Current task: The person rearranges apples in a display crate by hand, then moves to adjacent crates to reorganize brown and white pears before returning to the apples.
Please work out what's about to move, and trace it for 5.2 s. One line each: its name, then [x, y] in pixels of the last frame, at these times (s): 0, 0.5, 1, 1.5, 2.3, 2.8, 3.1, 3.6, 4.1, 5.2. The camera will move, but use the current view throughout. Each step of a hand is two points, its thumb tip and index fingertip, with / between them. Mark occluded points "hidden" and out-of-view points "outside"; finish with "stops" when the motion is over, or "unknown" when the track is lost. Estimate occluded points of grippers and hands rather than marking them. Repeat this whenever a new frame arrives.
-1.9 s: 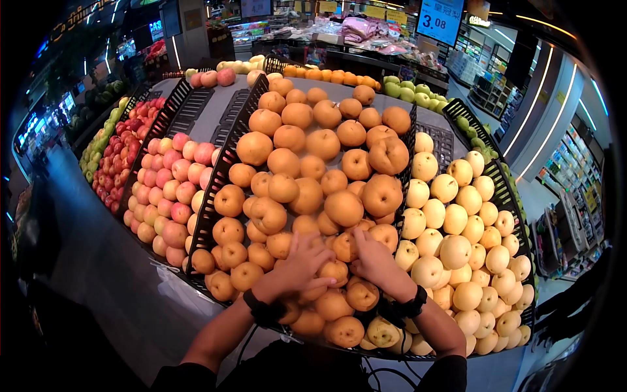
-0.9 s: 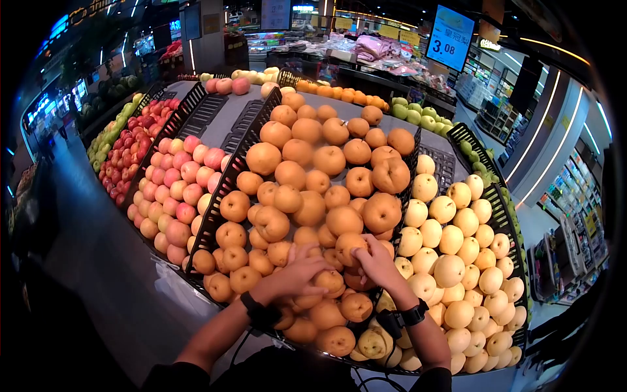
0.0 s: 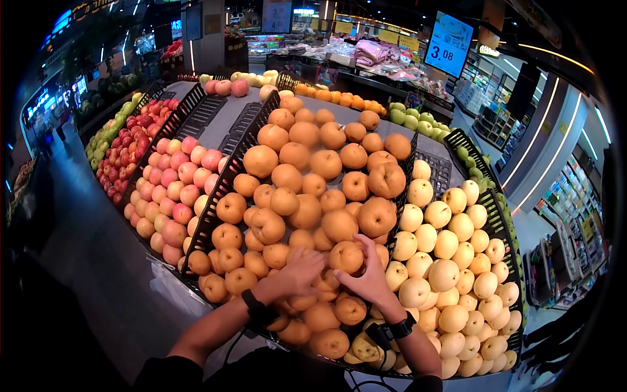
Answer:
large round brown pear: [339, 224] [339, 224] [339, 224] [343, 225] [334, 221] [324, 225] [314, 227] stops
large dark brown pear: [377, 217] [377, 217] [377, 217] [377, 217] [377, 217] [377, 217] [377, 217] [362, 225] [367, 224] [370, 225]
left hand: [321, 295]/[330, 260] [329, 277]/[329, 245] [329, 275]/[331, 249] [345, 235]/[337, 205] [346, 231]/[335, 206] [333, 243]/[324, 214] [325, 247]/[306, 214] [321, 257]/[316, 218] [321, 257]/[311, 216] [321, 255]/[306, 217]
right hand: [334, 273]/[352, 240] [333, 274]/[347, 248] [344, 273]/[351, 248] [340, 275]/[347, 246] [331, 264]/[337, 248] [325, 269]/[332, 250] [328, 268]/[335, 248] [356, 245]/[370, 207] [356, 235]/[378, 206] [360, 244]/[380, 200]

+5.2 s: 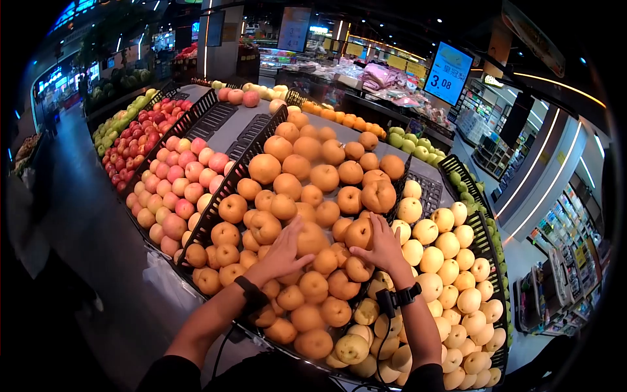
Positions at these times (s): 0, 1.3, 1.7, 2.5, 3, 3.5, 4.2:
left hand: [313, 258]/[302, 222] [226, 302]/[220, 294] [223, 304]/[218, 298] [142, 269]/[140, 262] [136, 239]/[136, 229] [163, 229]/[169, 210] [167, 233]/[174, 213]
right hand: [350, 250]/[372, 212] [347, 302]/[352, 293] [341, 322]/[344, 318] [181, 270]/[184, 268] [157, 239]/[173, 226] [162, 244]/[183, 237] [162, 236]/[186, 234]

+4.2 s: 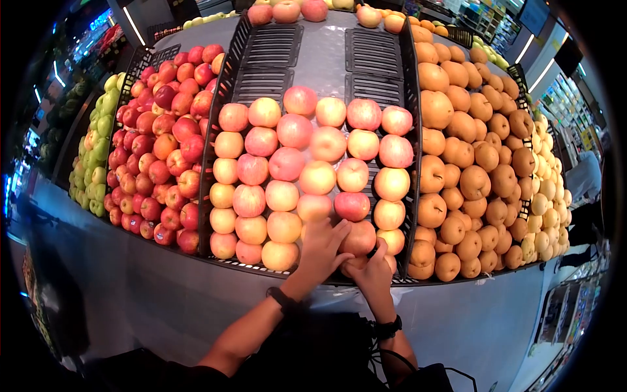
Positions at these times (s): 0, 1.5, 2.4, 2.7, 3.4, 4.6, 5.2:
deep red apple: hidden hidden hidden hidden [180, 132] [187, 117] [180, 135]
left hand: [351, 256]/[350, 225] [324, 250]/[321, 230] [319, 249]/[318, 234] [275, 251]/[275, 239] [179, 247]/[173, 237] [181, 146]/[175, 121] [179, 141]/[174, 123]
right hand: [344, 263]/[380, 238] [345, 262]/[376, 232] [346, 260]/[377, 236] [349, 260]/[369, 246] [206, 161]/[183, 140] [197, 100]/[185, 115] [181, 152]/[183, 121]

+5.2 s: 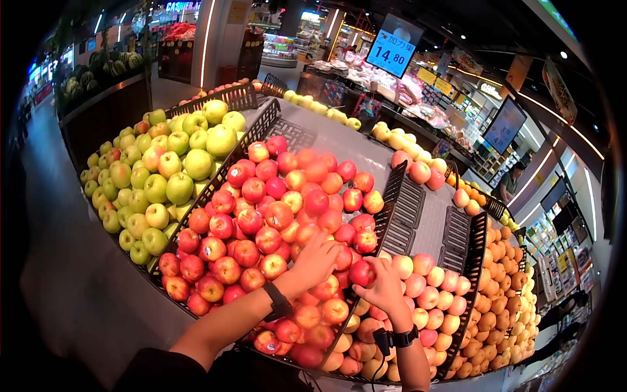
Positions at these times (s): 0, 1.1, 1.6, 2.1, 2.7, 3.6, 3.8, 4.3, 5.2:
deep red apple: [362, 272] [349, 278] [349, 281] [349, 281] hidden hidden hidden hidden hidden
red and yellow apple: [345, 234] [346, 235] [346, 255] [340, 255] [337, 258] hidden hidden hidden hidden
left hand: [334, 266]/[338, 247] [349, 246]/[346, 217] [338, 268]/[344, 241] [319, 239]/[321, 224] [313, 244]/[308, 221] [313, 246]/[319, 222] [314, 245]/[319, 224] [313, 242]/[311, 223] [320, 236]/[316, 222]
right hand: [354, 286]/[367, 260] [339, 292]/[362, 261] [337, 273]/[351, 239] [334, 265]/[348, 244] [310, 268]/[326, 249] [306, 274]/[324, 252] [302, 272]/[322, 252] stops

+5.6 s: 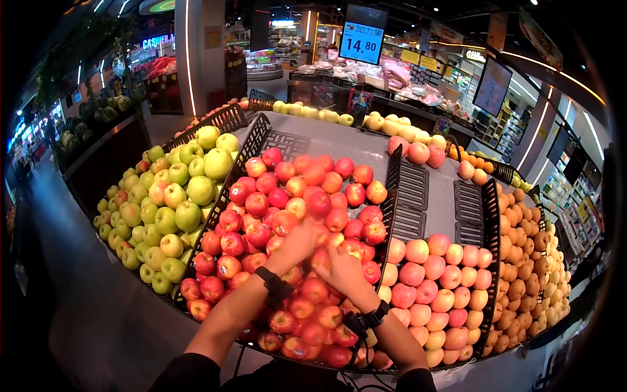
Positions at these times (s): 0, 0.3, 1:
right hand: [318, 264]/[330, 253] [322, 264]/[328, 250] [317, 278]/[324, 258]

